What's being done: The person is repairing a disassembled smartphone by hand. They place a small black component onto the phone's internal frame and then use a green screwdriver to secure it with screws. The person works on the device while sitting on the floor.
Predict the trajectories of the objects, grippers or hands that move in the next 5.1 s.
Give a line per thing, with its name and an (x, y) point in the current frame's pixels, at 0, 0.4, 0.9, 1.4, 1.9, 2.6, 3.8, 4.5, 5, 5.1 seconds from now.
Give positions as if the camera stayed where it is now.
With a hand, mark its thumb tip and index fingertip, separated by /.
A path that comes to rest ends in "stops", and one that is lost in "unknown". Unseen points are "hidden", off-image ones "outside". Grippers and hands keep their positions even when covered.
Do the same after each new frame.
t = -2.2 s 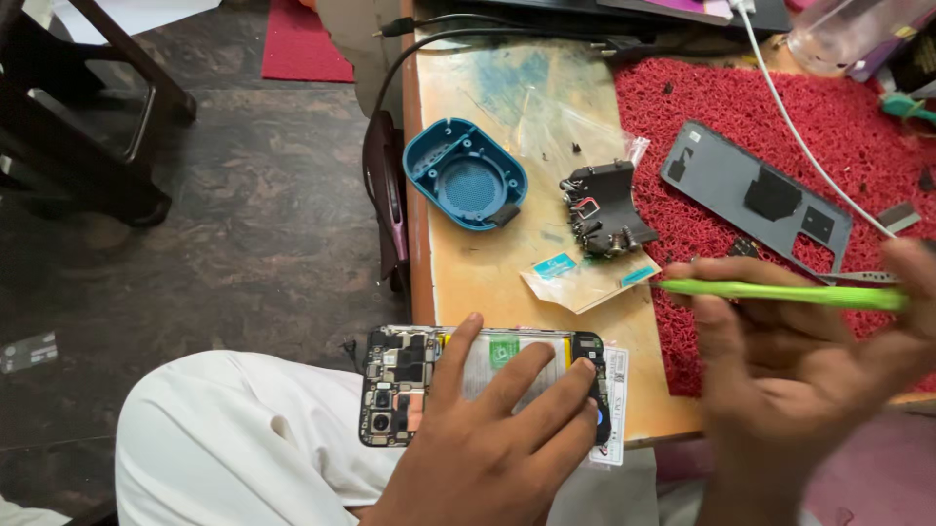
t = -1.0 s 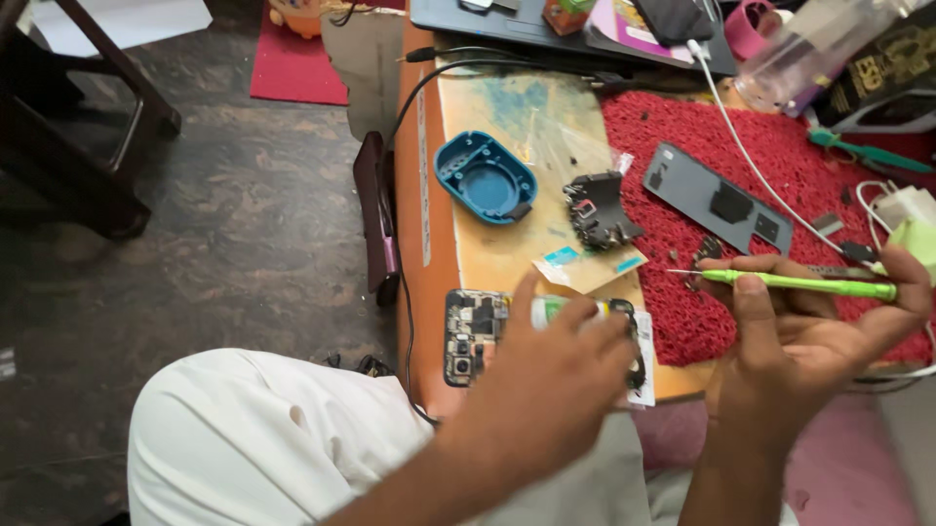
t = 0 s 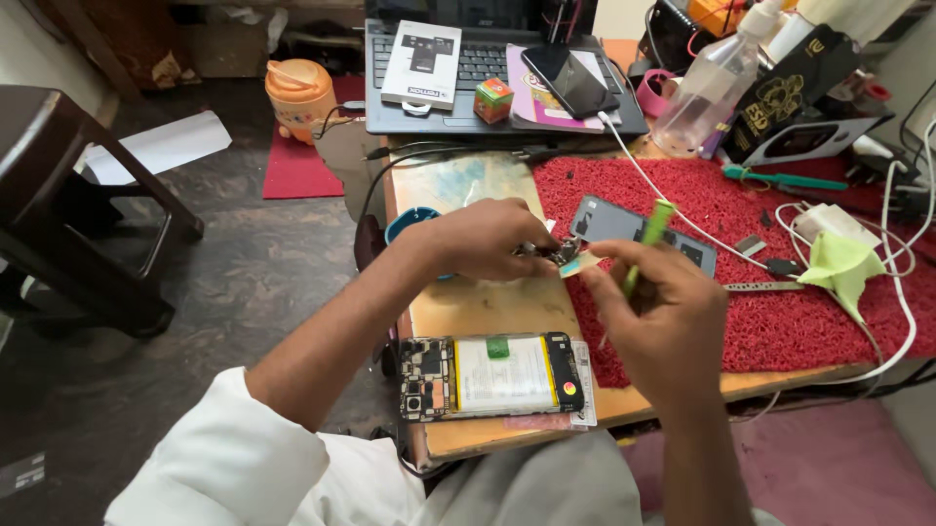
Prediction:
green screwdriver: (643, 253) (638, 260) (643, 232) (590, 221) (589, 217) (574, 285) (636, 300) (626, 297) (632, 299) (636, 300)
tan packet with teal labels: (579, 263) (595, 258) (599, 243) (600, 217) (593, 207) (589, 231) stops
left hand: (545, 274)/(549, 257) (553, 276)/(550, 253) (540, 271)/(547, 245) (536, 269)/(543, 243) (539, 264)/(540, 242) (536, 259)/(536, 214) (582, 461)/(572, 396) (572, 457)/(573, 394) stops
right hand: (591, 272)/(596, 249) (594, 282)/(603, 268) (603, 257)/(610, 239) (566, 252)/(562, 236) (567, 247)/(568, 240) (560, 320)/(558, 311) (620, 307)/(666, 253) (609, 305)/(654, 245) (615, 306)/(663, 248) (620, 309)/(668, 251)

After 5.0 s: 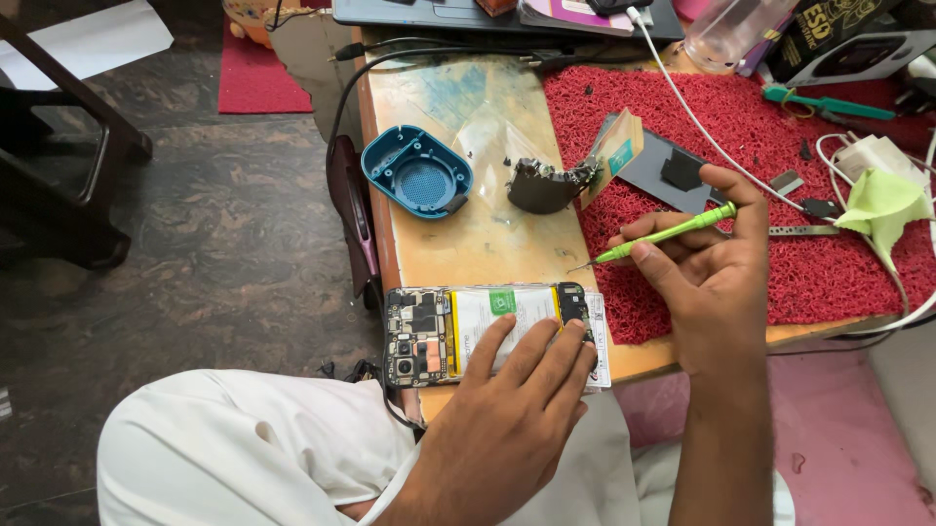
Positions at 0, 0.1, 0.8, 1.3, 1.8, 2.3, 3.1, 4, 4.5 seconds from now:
green screwdriver: (658, 237) (663, 238) (672, 271) (679, 261) (671, 264) (671, 270) (676, 267) (670, 277) (666, 278)
opened smartphone with exposed battery: (488, 335) (488, 334) (489, 334) (489, 338) (483, 371) (481, 372) (484, 367) stops
left hand: (579, 414)/(583, 345) (577, 410)/(583, 344) (557, 408)/(578, 348) (568, 395)/(578, 351) (581, 369)/(578, 363) (586, 361)/(577, 361) (584, 359)/(581, 352) (580, 367)/(575, 357) (578, 371)/(575, 360)
right hand: (637, 245)/(701, 175) (643, 249)/(708, 179) (654, 282)/(726, 208) (660, 270)/(734, 209) (648, 274)/(718, 216) (644, 283)/(715, 223) (654, 284)/(665, 262) (647, 291)/(717, 229) (644, 288)/(714, 227)

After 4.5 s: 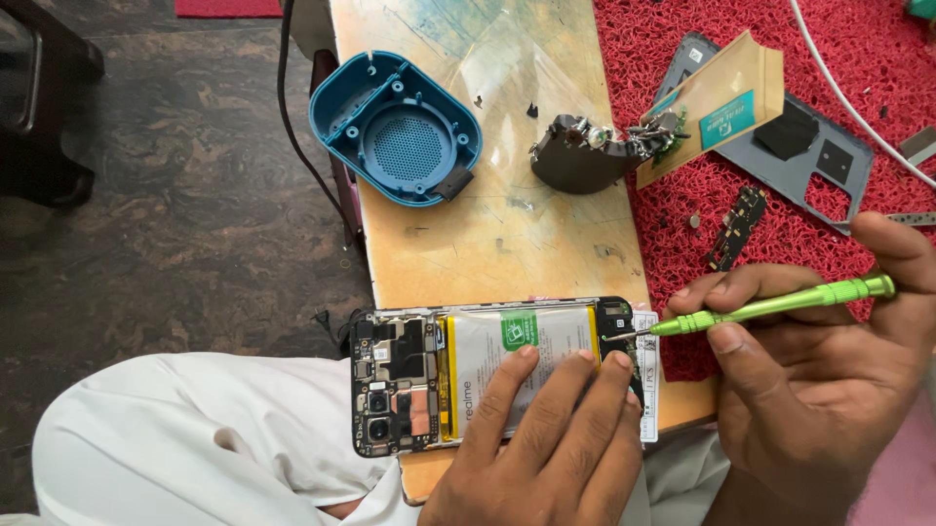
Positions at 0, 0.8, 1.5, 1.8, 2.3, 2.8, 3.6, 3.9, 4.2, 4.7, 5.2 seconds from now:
green screwdriver: (760, 308) (783, 329) (697, 391) (706, 360) (701, 375) (692, 346) (708, 348) (649, 342) (655, 341) (653, 333) (667, 338)
left hand: (617, 427)/(614, 409) (615, 439)/(614, 408) (588, 473)/(602, 409) (584, 480)/(600, 418) (583, 478)/(605, 418) (583, 482)/(609, 409) (597, 439)/(593, 398) (601, 441)/(593, 404) (611, 446)/(596, 409) (609, 453)/(593, 403) (605, 451)/(600, 395)
right hand: (725, 321)/(853, 238) (717, 345)/(889, 255) (664, 400)/(733, 373) (653, 370)/(767, 334) (649, 377)/(764, 356) (701, 370)/(746, 342) (732, 382)/(671, 327) (721, 409)/(667, 338) (714, 386)/(675, 318) (739, 400)/(660, 328) (655, 329)/(757, 378)

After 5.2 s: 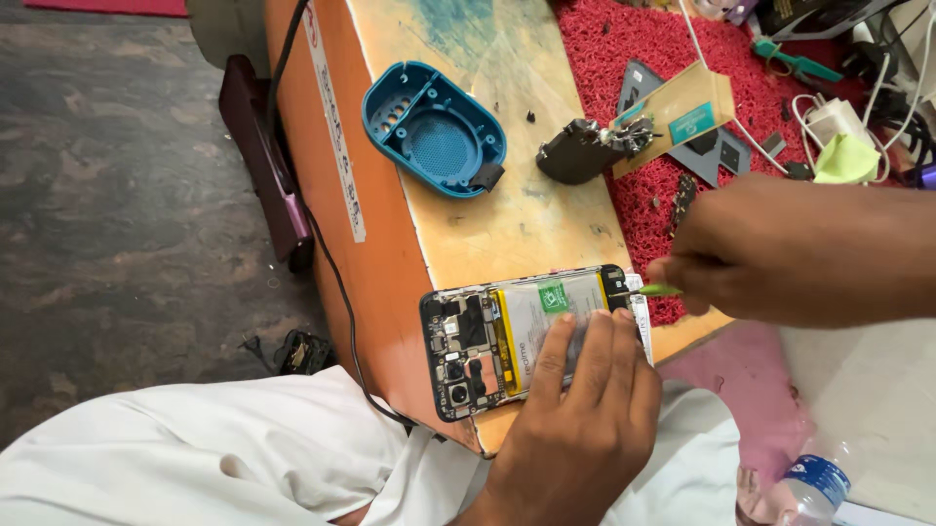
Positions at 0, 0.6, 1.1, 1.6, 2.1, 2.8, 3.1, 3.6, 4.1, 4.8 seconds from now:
green screwdriver: (661, 289) (689, 263) (708, 264) (770, 275) (756, 315) (724, 326) (715, 322) (714, 336) stops
opened smartphone with exposed battery: (529, 339) (533, 340) (532, 334) (542, 333) (548, 332) (544, 328) (542, 329) (545, 322) stops
left hand: (634, 380)/(620, 340) (632, 387)/(622, 341) (622, 393)/(626, 343) (627, 395)/(633, 343) (619, 399)/(644, 345) (614, 393)/(637, 342) (612, 390)/(637, 347) (602, 410)/(629, 363) (607, 403)/(639, 328) (603, 391)/(630, 318)
right hand: (653, 284)/(725, 305) (685, 257)/(675, 221) (680, 280)/(690, 217) (752, 301)/(758, 230) (746, 334)/(749, 273) (719, 337)/(752, 295) (712, 332)/(742, 293) (709, 348)/(740, 314) (703, 353)/(732, 313) (704, 354)/(735, 310)

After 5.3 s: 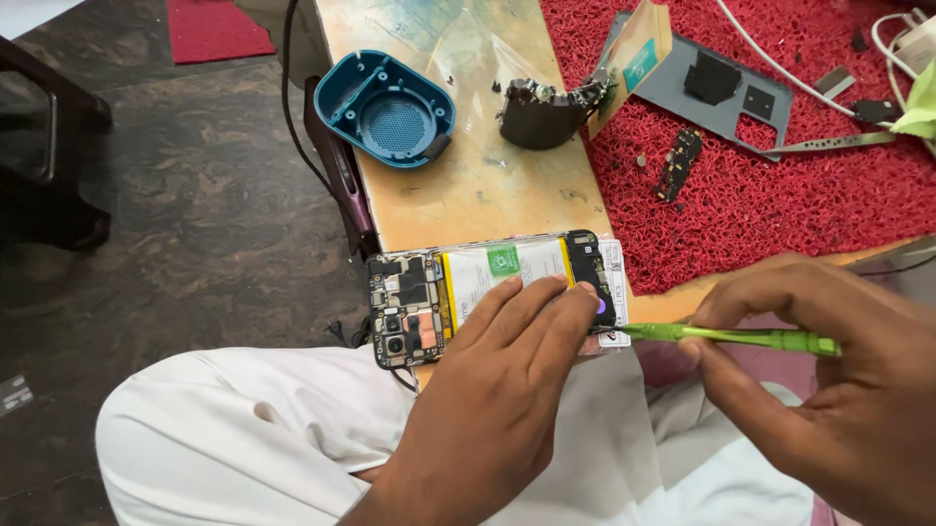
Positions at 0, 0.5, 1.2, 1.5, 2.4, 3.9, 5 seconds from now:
green screwdriver: (724, 336) (687, 328) (669, 336) (669, 333) hidden hidden hidden
opened smartphone with exposed battery: (490, 298) (485, 304) (484, 304) (487, 302) (481, 298) (507, 309) (523, 311)
left hand: (547, 375)/(581, 297) (543, 386)/(583, 310) (541, 386)/(583, 317) (542, 385)/(583, 312) (544, 331)/(557, 296) (577, 373)/(589, 316) (579, 389)/(605, 327)
right hand: (694, 346)/(710, 315) (656, 334)/(666, 285) (639, 354)/(672, 312) (645, 350)/(694, 323) (612, 301)/(608, 246) (685, 360)/(701, 342) (689, 366)/(682, 345)

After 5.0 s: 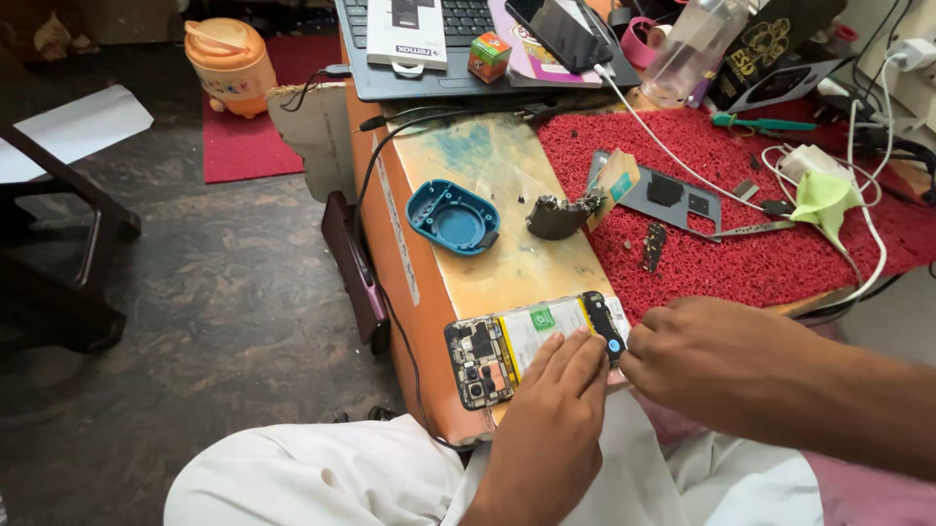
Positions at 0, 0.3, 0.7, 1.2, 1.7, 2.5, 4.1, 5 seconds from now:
green screwdriver: hidden hidden hidden (681, 278) (706, 235) (639, 190) (707, 256) (641, 268)
opened smartphone with exposed battery: (534, 348) (530, 346) (529, 346) (538, 344) (535, 352) (534, 354) (535, 351) (512, 330)
left hand: (586, 409)/(600, 354) (581, 414)/(595, 349) (579, 409)/(595, 354) (590, 401)/(601, 353) (596, 394)/(598, 358) (596, 389)/(597, 360) (596, 401)/(599, 356) (593, 336)/(597, 325)
right hand: (667, 382)/(659, 367) (665, 372)/(656, 358) (649, 367)/(670, 360) (684, 296)/(687, 276) (707, 268)/(703, 232) (603, 208)/(622, 209) (667, 293)/(701, 277) (634, 310)/(651, 304)

